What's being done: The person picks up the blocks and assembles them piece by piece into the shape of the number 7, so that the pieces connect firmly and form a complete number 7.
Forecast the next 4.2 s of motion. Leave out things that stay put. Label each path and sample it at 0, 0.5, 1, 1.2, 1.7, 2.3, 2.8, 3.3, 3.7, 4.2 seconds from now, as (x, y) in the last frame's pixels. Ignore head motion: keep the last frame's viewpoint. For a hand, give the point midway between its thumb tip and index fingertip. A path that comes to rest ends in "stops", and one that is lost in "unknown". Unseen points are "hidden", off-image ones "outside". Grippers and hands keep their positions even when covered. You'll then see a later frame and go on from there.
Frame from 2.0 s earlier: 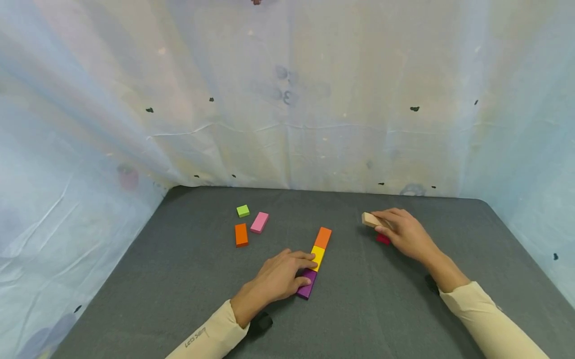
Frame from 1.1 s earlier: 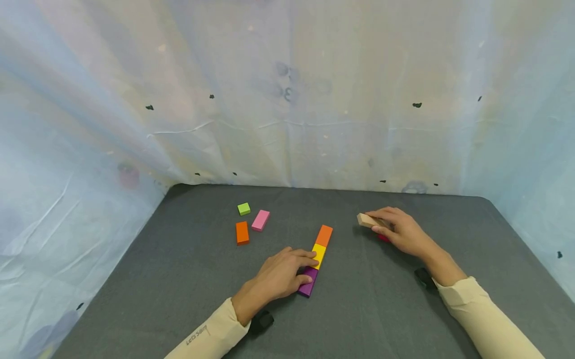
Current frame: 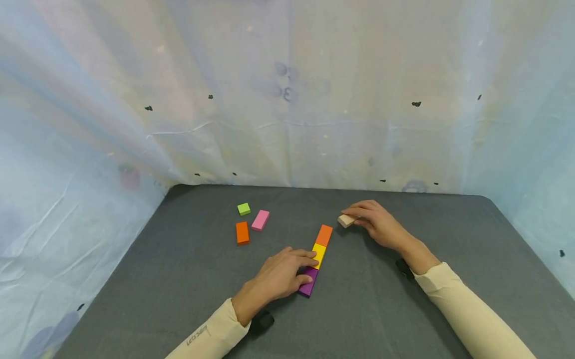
natural wood rectangular block: (349, 218) (342, 218) (334, 217) (333, 217) (333, 218) (330, 217) (330, 217) (328, 218) (328, 217) hidden
right hand: (347, 218) (339, 217) (332, 216) (331, 216) (329, 218) (327, 219) stops

